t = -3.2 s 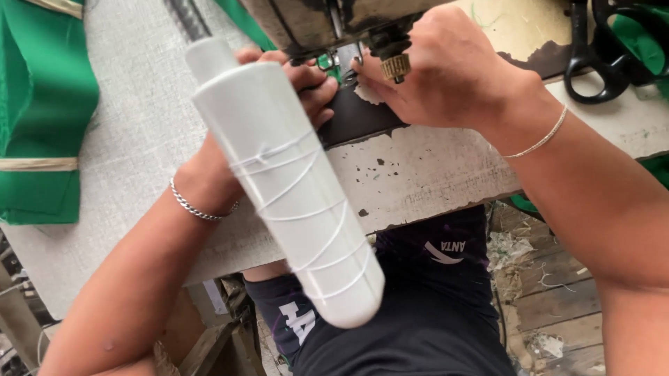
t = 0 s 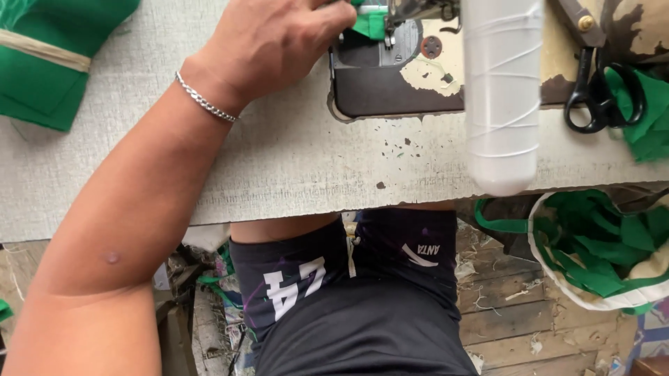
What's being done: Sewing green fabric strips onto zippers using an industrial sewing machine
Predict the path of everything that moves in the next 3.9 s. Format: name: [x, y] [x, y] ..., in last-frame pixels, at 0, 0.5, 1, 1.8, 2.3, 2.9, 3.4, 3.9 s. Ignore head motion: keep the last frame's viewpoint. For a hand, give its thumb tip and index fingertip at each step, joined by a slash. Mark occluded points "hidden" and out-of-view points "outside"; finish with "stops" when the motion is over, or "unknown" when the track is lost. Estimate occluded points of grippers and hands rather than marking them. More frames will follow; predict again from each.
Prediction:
green fabric zipper panel: [364, 19] [270, 7] [265, 50] [272, 70] [263, 62] [305, 131] [417, 168] [451, 142]
small blue-handled thread snips: hidden hidden [637, 132] [598, 124] [595, 124] [606, 135] [523, 110] [449, 88]
left hand: [326, 15]/[325, 30] [372, 101]/[339, 103] [356, 101]/[378, 72] [375, 85]/[383, 78] [371, 88]/[377, 67] [420, 166]/[400, 127] [363, 70]/[386, 56] [370, 80]/[383, 60]

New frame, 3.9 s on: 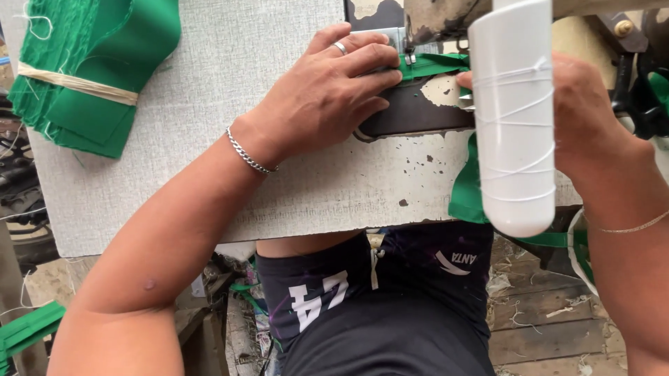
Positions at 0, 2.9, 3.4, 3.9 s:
green fabric zipper panel: [470, 157] [496, 133] [514, 119] [228, 39]
left hand: [385, 99]/[397, 80] [370, 25]/[386, 38] outside [195, 167]/[199, 152]

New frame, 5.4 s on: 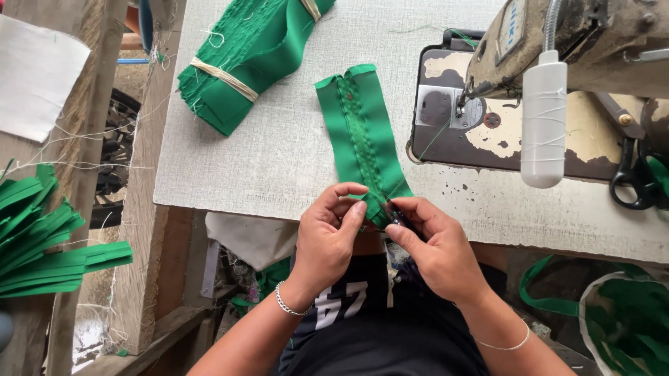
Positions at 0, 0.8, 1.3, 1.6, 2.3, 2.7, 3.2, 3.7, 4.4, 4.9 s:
green fabric zipper panel: [362, 141] [374, 158] [372, 150] [340, 99] [329, 89] [341, 92] [355, 98] [361, 124] [367, 117] [367, 112]
small blue-handled thread snips: [396, 215] [407, 238] [432, 209] [409, 136] [409, 77] [421, 81] [427, 76] [405, 84] [406, 75] [424, 71]
left hand: [359, 205]/[365, 192] [376, 238]/[374, 235] [394, 207]/[390, 209] [385, 104]/[382, 115] [385, 56]/[381, 63] [391, 61]/[390, 65] [390, 64]/[393, 67] [380, 66]/[385, 72] [388, 65]/[392, 72] [389, 54]/[384, 65]
right hand: [389, 228]/[384, 203] [389, 240]/[385, 236] [405, 204]/[403, 206] [390, 139]/[396, 128] [391, 87]/[406, 68] [398, 82]/[406, 60] [414, 94]/[419, 75] [396, 95]/[406, 78] [398, 85]/[405, 74] [404, 72]/[412, 82]

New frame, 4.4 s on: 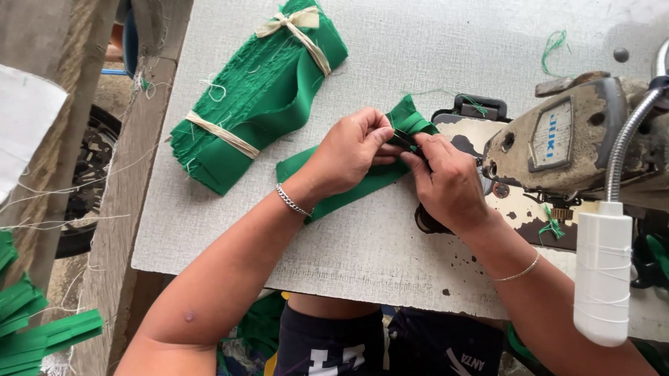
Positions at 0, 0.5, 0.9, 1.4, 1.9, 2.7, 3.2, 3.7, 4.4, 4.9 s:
green fabric zipper panel: [366, 180] [368, 179] [366, 181] [349, 203] [369, 216] [414, 214] [428, 222] [423, 217] [419, 211] [418, 219]
small blue-handled thread snips: [409, 143] [427, 139] [428, 135] [433, 132] [425, 162] [434, 139] [422, 151] [411, 150] [409, 148] [424, 162]
left hand: [390, 128]/[393, 134] [396, 127]/[388, 134] [396, 134]/[393, 129] [403, 154]/[404, 140] [393, 144]/[392, 144] [402, 149]/[400, 158] [392, 133]/[397, 145] [389, 138]/[388, 152] [389, 143]/[386, 151] [381, 158]/[386, 147]
right hand: [401, 152]/[408, 141] [407, 140]/[414, 148] [415, 141]/[412, 141] [419, 138]/[413, 146] [414, 159]/[418, 133] [424, 142]/[417, 162] [409, 153]/[420, 128] [406, 158]/[413, 138] [404, 157]/[407, 142] [409, 159]/[407, 170]

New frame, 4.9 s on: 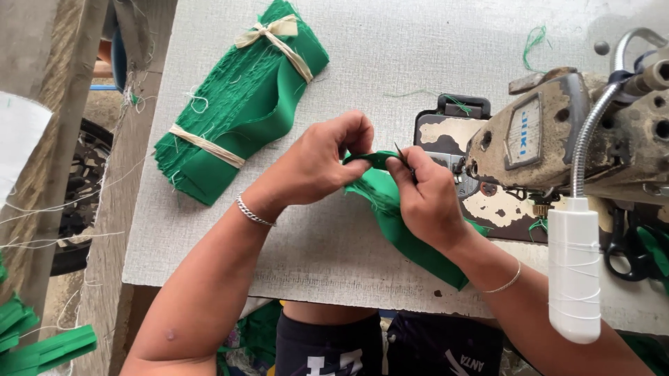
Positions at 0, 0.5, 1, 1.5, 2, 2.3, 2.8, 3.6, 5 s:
green fabric zipper panel: [402, 221] [385, 221] [389, 202] [382, 208] [381, 231] [410, 261] [416, 264] [414, 279] [410, 297]
small blue-handled thread snips: [407, 164] [412, 179] [416, 174] [407, 174] [392, 213] [430, 270] [436, 279] [412, 252] [407, 237]
left hand: [362, 162]/[366, 152] [350, 147]/[373, 128] [347, 133]/[347, 128] [354, 138]/[349, 127] [356, 180]/[355, 176] [291, 150]/[291, 166] [379, 224]/[369, 211] [359, 202]/[355, 204] [373, 200]/[368, 209]
right hand: [391, 162]/[390, 173] [388, 165]/[396, 179] [376, 176]/[404, 128] [373, 179]/[388, 149] [378, 222]/[391, 199] [412, 266]/[424, 245] [415, 268]/[426, 247] [400, 250]/[399, 221] [400, 233]/[408, 214]

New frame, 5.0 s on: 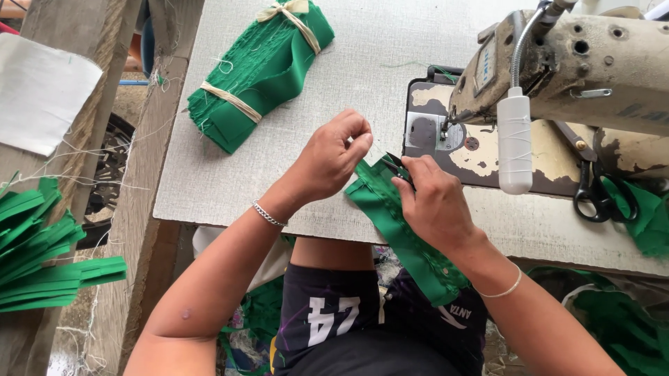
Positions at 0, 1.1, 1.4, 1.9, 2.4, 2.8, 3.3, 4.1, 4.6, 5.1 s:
green fabric zipper panel: [402, 225] [408, 220] [422, 211] [422, 215] [409, 226] [395, 197] [380, 200] [231, 281] outside hidden
small blue-handled thread snips: [399, 170] [414, 226] [444, 196] [539, 198] [539, 198] [539, 198] [539, 198] hidden hidden hidden
left hand: [371, 135]/[367, 146] [316, 116]/[312, 128] [392, 308]/[388, 290] [402, 257]/[425, 212] [353, 237]/[364, 193] [358, 229]/[359, 187] [341, 255]/[326, 194] [179, 340]/[185, 330] outside [277, 368]/[272, 359]
right hand: [395, 177]/[402, 162] [412, 229]/[410, 210] [439, 205]/[440, 184] [464, 273]/[482, 220] [478, 211]/[476, 194] [438, 234]/[463, 192] [454, 253]/[498, 192] unknown

